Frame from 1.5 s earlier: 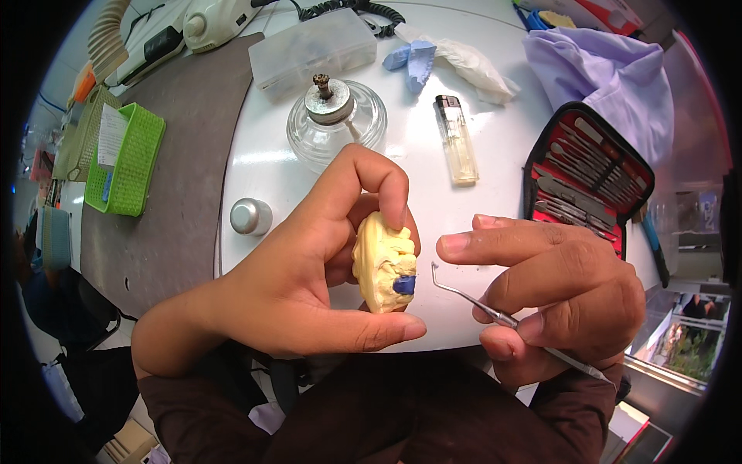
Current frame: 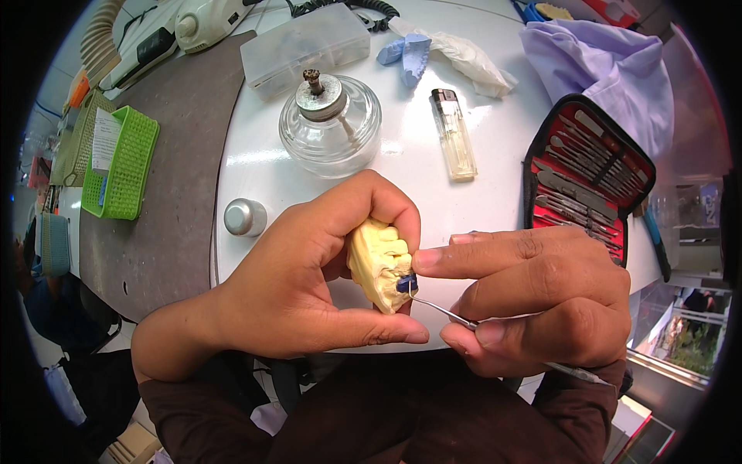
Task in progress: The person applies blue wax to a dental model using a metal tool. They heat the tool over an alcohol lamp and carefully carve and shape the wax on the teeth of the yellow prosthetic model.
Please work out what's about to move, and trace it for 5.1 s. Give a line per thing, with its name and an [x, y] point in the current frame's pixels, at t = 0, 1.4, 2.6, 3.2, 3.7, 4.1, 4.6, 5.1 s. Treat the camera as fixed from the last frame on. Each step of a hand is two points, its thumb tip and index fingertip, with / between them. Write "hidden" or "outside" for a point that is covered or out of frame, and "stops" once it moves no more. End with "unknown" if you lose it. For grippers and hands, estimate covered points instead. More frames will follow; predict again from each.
yellow dental model: [380, 266] [380, 270] [378, 276] [379, 276] [380, 277] stops
metal wax tool with bent tip: [493, 334] [493, 339] [501, 339] [490, 341] [490, 341] [498, 344] [504, 345] [507, 344]
left hand: [412, 355]/[403, 252] [407, 355]/[403, 255] [411, 361]/[411, 256] [407, 359]/[415, 258] [410, 361]/[415, 259] [407, 367]/[416, 268] [404, 359]/[415, 268] [396, 363]/[408, 274]
right hand: [443, 316]/[518, 325] [444, 317]/[509, 329] [448, 323]/[518, 326] [433, 327]/[503, 321] [430, 327]/[498, 328] [441, 326]/[507, 329] [444, 325]/[513, 328] [450, 326]/[512, 330]

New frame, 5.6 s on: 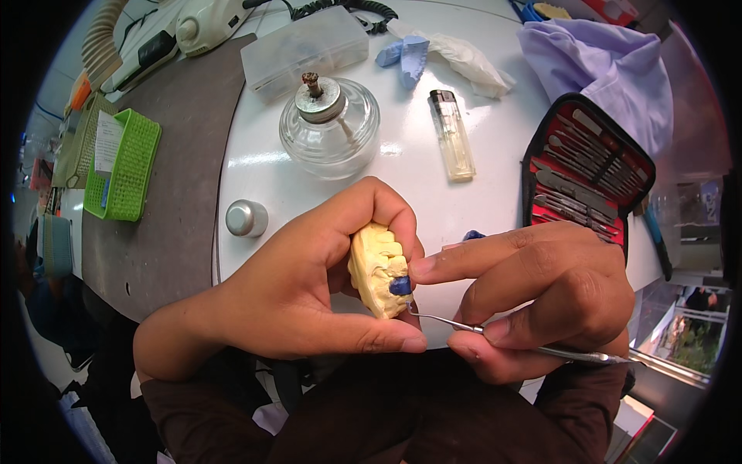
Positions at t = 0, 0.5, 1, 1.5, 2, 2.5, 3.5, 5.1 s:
yellow dental model: [379, 270] [382, 271] [383, 278] [383, 284] [383, 279] [371, 256] [342, 228] [378, 243]
metal wax tool with bent tip: [516, 341] [514, 333] [517, 336] [519, 343] [520, 343] [611, 268] [646, 349] [454, 142]
left hand: [405, 360]/[400, 257] [407, 367]/[406, 257] [407, 373]/[410, 266] [404, 377]/[410, 275] [404, 369]/[407, 269] [395, 325]/[420, 222] [345, 276]/[379, 201] [402, 290]/[394, 230]
right hand: [451, 332]/[515, 326] [447, 320]/[512, 317] [449, 325]/[518, 317] [450, 332]/[518, 325] [454, 334]/[518, 322] [556, 208]/[520, 174] [543, 440]/[521, 453] [456, 184]/[436, 123]

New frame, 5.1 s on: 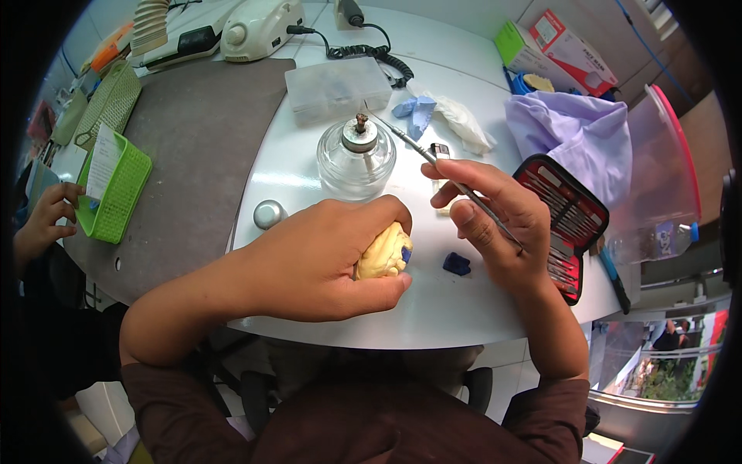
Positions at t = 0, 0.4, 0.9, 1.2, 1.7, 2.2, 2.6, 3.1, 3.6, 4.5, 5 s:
yellow dental model: [384, 252] [380, 235] [374, 233] [373, 240] [386, 252] [386, 240] [390, 248] [386, 253] [386, 240] [399, 274] [409, 289]
metal wax tool with bent tip: [452, 181] [452, 182] [449, 186] [444, 184] [447, 183] [448, 183] [458, 185] [532, 200] [484, 329] [490, 343] [479, 343]
left hand: [400, 289]/[396, 244] [397, 279]/[397, 213] [392, 279]/[398, 211] [387, 275]/[400, 220] [390, 261]/[415, 237] [396, 283]/[433, 199] [408, 308]/[431, 214] [394, 318]/[420, 227] [398, 295]/[408, 199] [392, 295]/[391, 260] [406, 317]/[400, 279]
right hand: [450, 210]/[441, 166] [450, 215]/[440, 170] [448, 221]/[438, 173] [446, 221]/[436, 175] [455, 222]/[438, 170] [458, 222]/[441, 169] [466, 221]/[447, 169] [556, 239]/[539, 203] [474, 320]/[498, 333] [464, 360]/[496, 337] [455, 346]/[498, 326]

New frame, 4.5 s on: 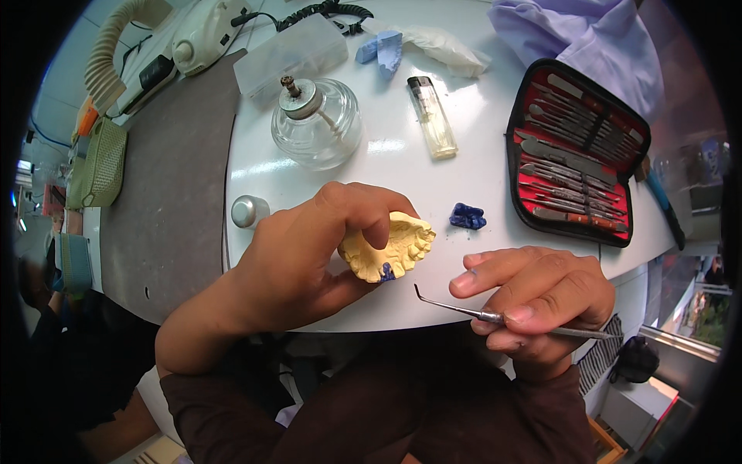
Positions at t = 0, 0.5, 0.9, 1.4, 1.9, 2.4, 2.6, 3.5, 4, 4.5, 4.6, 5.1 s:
yellow dental model: [388, 247] [398, 265] [400, 267] [402, 269] [397, 266] [328, 206] [307, 184] [325, 282] [332, 280] [521, 235] [527, 237] [519, 241]
metal wax tool with bent tip: [510, 321] [491, 323] [486, 323] [485, 322] [507, 305] [421, 257] [414, 252] [407, 227] stops
black tool case with red lining: [575, 155] [575, 155] [575, 155] [575, 155] [575, 155] [575, 155] [575, 155] [575, 155] [575, 155] [575, 155] [575, 155] [561, 141]
left hand: [392, 270]/[366, 235] [407, 295]/[374, 259] [405, 298]/[375, 266] [406, 301]/[372, 269] [401, 294]/[369, 263] [359, 227]/[327, 202] [340, 207]/[303, 183] [362, 282]/[321, 285] [370, 278]/[330, 286] [523, 257]/[509, 240] [530, 256]/[519, 232] [517, 260]/[510, 237]
right hand: [475, 347]/[507, 323] [455, 336]/[515, 302] [444, 328]/[502, 315] [442, 326]/[500, 314] [473, 329]/[533, 300] [429, 235]/[431, 230] [441, 216]/[444, 210] [560, 108]/[557, 101] [551, 93]/[547, 79] [541, 87]/[537, 72] [541, 89]/[536, 73] [505, 81]/[500, 69]

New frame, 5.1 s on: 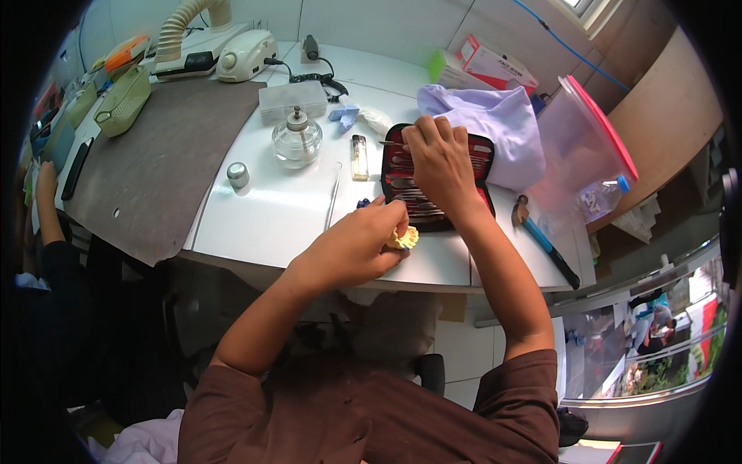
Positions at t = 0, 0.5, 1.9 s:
yellow dental model: [402, 238] [402, 230] [405, 189]
slim metal carving tool: [413, 146] [413, 148] [463, 81]
black tool case with red lining: [437, 177] [430, 178] [454, 188]
left hand: [401, 253]/[396, 232] [405, 246]/[396, 221] [413, 209]/[399, 184]
right hand: [413, 147]/[412, 139] [410, 149]/[409, 144] [448, 71]/[445, 72]

